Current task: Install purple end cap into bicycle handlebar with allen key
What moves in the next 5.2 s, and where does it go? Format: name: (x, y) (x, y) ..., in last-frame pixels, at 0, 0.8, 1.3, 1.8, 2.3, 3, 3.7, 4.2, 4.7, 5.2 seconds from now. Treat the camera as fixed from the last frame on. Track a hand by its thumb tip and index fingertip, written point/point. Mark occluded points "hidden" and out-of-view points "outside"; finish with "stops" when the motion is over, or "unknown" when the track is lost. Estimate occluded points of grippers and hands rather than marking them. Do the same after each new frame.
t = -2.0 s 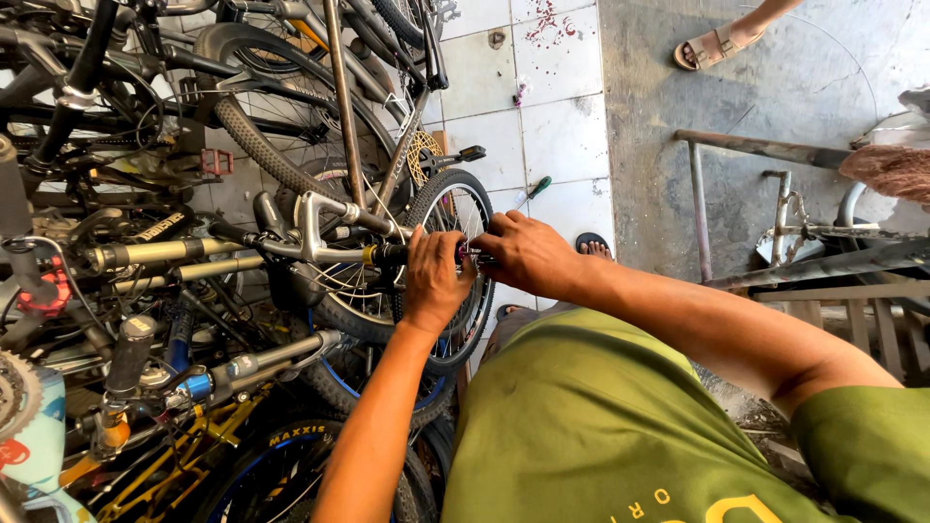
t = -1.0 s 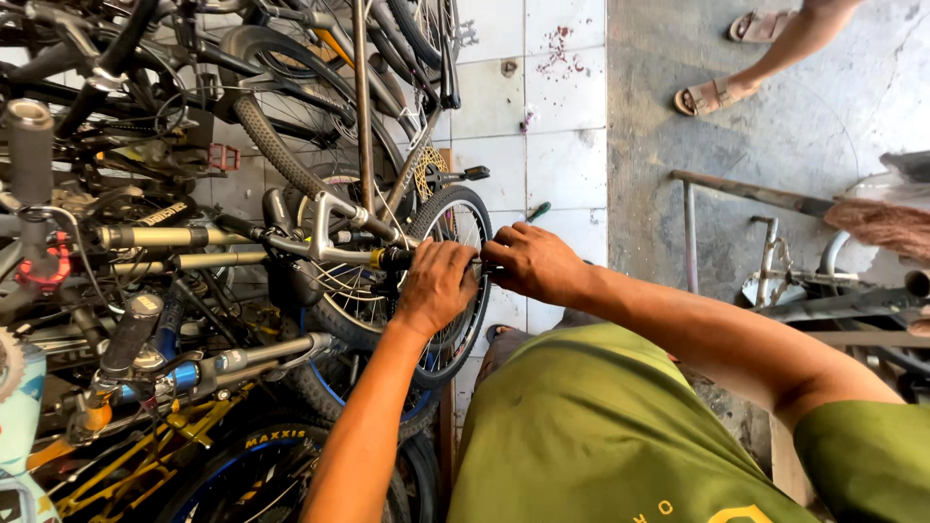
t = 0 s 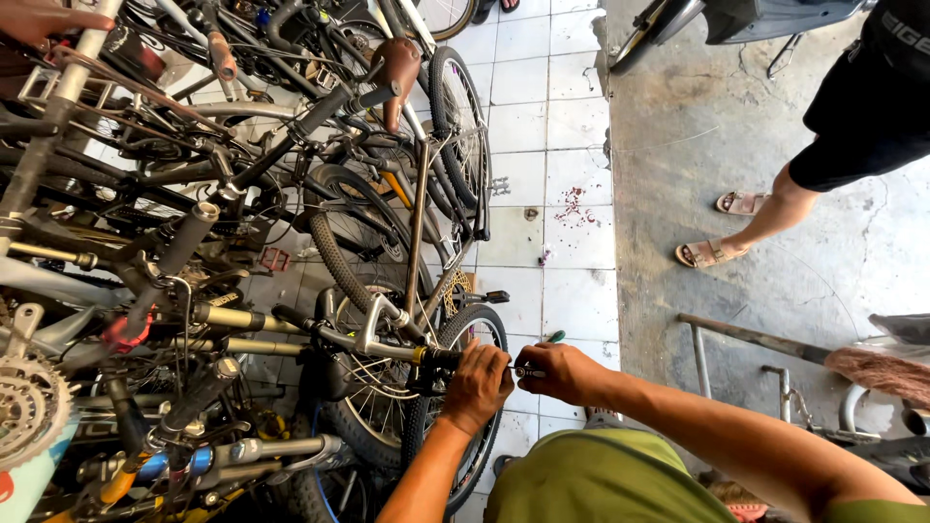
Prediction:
right hand: (519, 383)/(520, 367) (523, 380)/(522, 368) (523, 380)/(522, 368) (522, 378)/(520, 364) (521, 378)/(522, 368) (520, 376)/(525, 367) (516, 366)/(528, 372) (519, 391)/(525, 365) (546, 372)/(542, 379) (532, 378)/(527, 357)

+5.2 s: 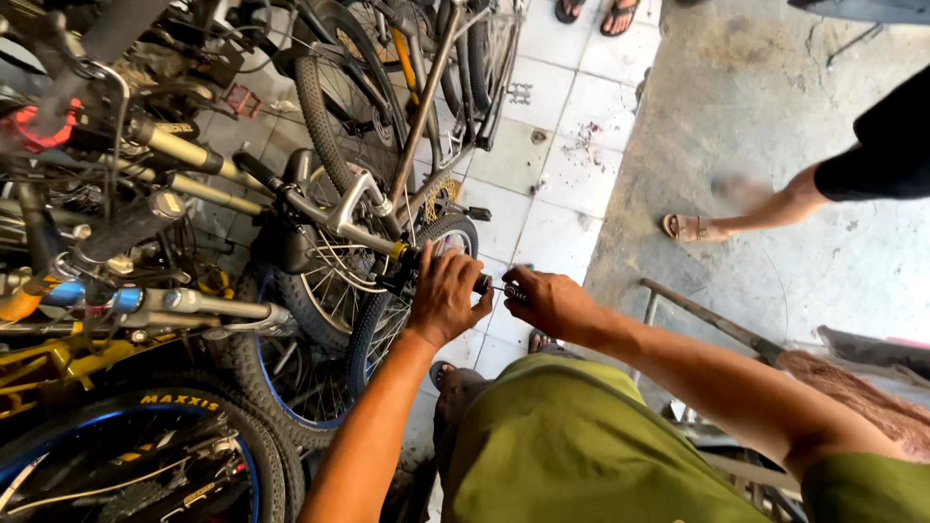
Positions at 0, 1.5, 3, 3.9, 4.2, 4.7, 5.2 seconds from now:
folding allen key multi-tool: (516, 293) (509, 298) (512, 296) (516, 294) (514, 294) (532, 312) (529, 313)

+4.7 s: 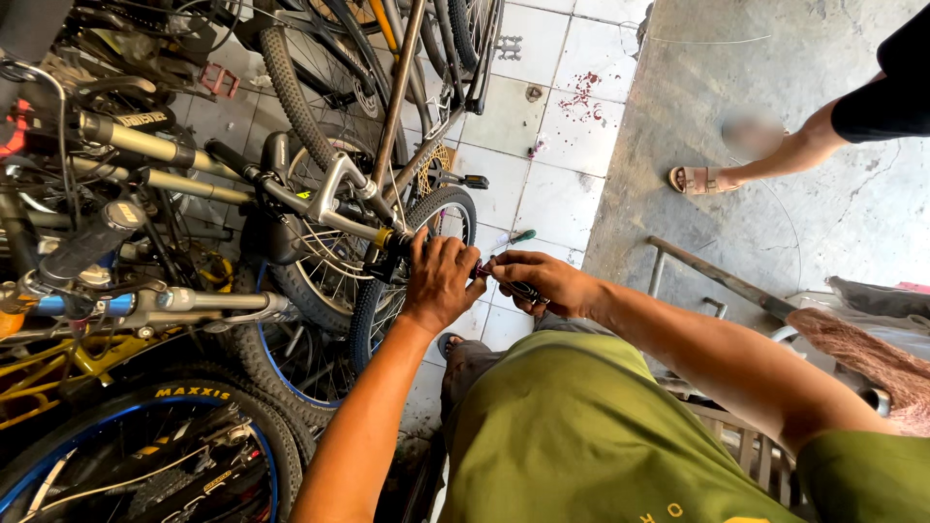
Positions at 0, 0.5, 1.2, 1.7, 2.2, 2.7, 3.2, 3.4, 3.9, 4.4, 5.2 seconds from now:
folding allen key multi-tool: (525, 292) (522, 293) (551, 294) (511, 339) (482, 365) (501, 313) (517, 297) (500, 313) (481, 316) (476, 310) (472, 301)
silver-brown bicycle with black grips: (376, 182) (379, 182) (383, 181) (375, 189) (385, 193) (390, 190) (388, 189) (386, 188) (386, 199) (394, 205) (395, 208)
left hand: (487, 271)/(469, 263) (482, 272)/(471, 261) (460, 267)/(449, 230) (442, 272)/(448, 245) (451, 265)/(458, 238) (389, 232)/(388, 198) (400, 247)/(393, 228) (394, 245)/(388, 226) (484, 251)/(491, 233) (504, 262)/(477, 276) (501, 261)/(481, 272)
right hand: (494, 269)/(490, 274) (494, 268)/(488, 269) (524, 269)/(518, 274) (496, 310)/(496, 309) (480, 330)/(479, 328) (481, 302)/(493, 299) (491, 283)/(507, 268) (485, 302)/(496, 285) (473, 303)/(488, 286) (463, 302)/(476, 286) (458, 294)/(478, 284)

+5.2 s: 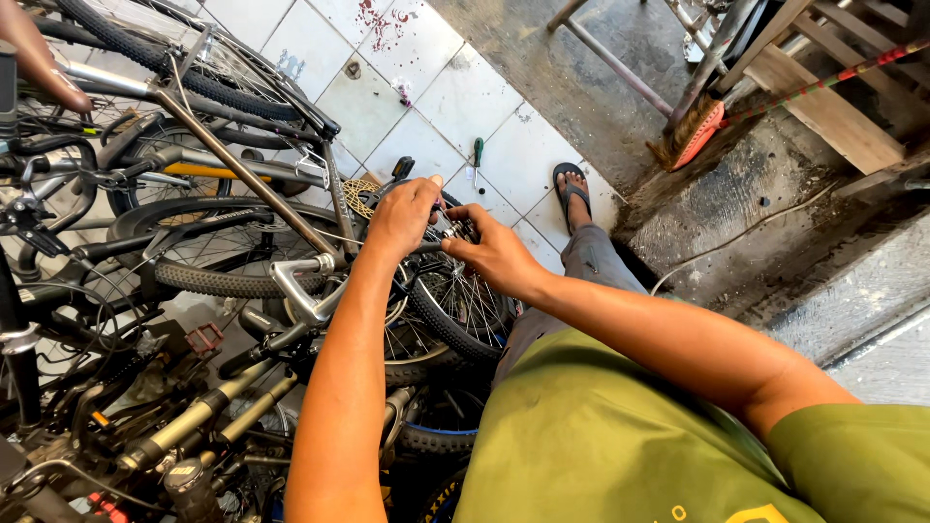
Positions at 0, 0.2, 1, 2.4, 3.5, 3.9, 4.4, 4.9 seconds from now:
folding allen key multi-tool: (461, 232) (458, 232) (457, 253) (464, 234) (456, 230) (464, 246) (456, 233) (460, 248)
right hand: (443, 241)/(450, 218) (442, 241)/(449, 219) (436, 226)/(437, 223) (452, 220)/(453, 216) (433, 248)/(449, 232) (434, 239)/(441, 232) (449, 230)/(467, 234) (452, 215)/(450, 236)

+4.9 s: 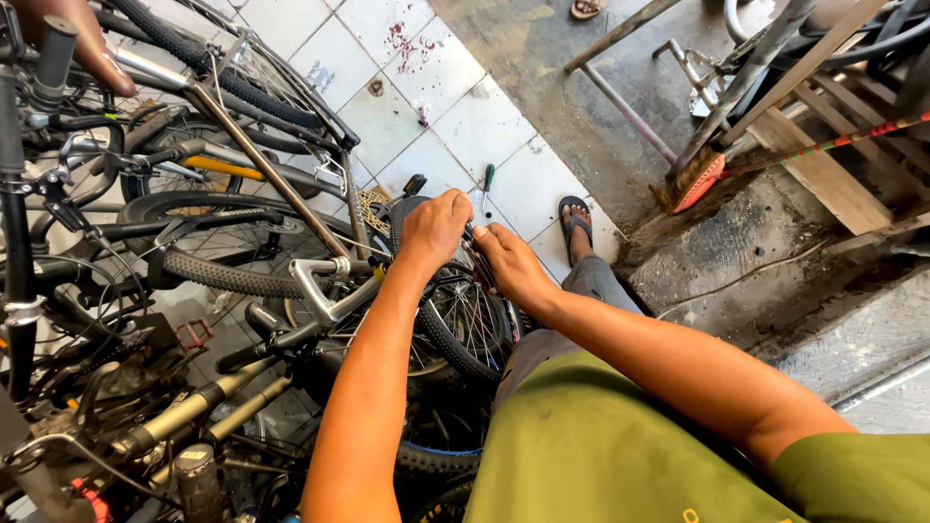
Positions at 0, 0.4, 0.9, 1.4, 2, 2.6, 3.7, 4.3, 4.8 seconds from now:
folding allen key multi-tool: (481, 263) (479, 262) (487, 260) (486, 253) (502, 263) (502, 225) (545, 156) (539, 163) (552, 144)
silver-brown bicycle with black grips: (343, 257) (344, 255) (344, 254) (339, 257) (328, 251) (335, 259) (363, 222) (364, 229) (359, 221)
left hand: (464, 193)/(465, 216) (463, 192)/(464, 216) (465, 192)/(463, 215) (465, 190)/(468, 212) (366, 239)/(366, 230) (401, 281)/(383, 274) (445, 237)/(422, 233) (456, 327)/(448, 325) (405, 278)/(396, 275)
right hand: (477, 230)/(471, 251) (477, 229)/(469, 245) (485, 223)/(476, 236) (465, 246)/(473, 235) (475, 258)/(474, 249) (465, 195)/(473, 199) (519, 140)/(519, 150) (507, 145)/(513, 151) (516, 156)/(519, 154)

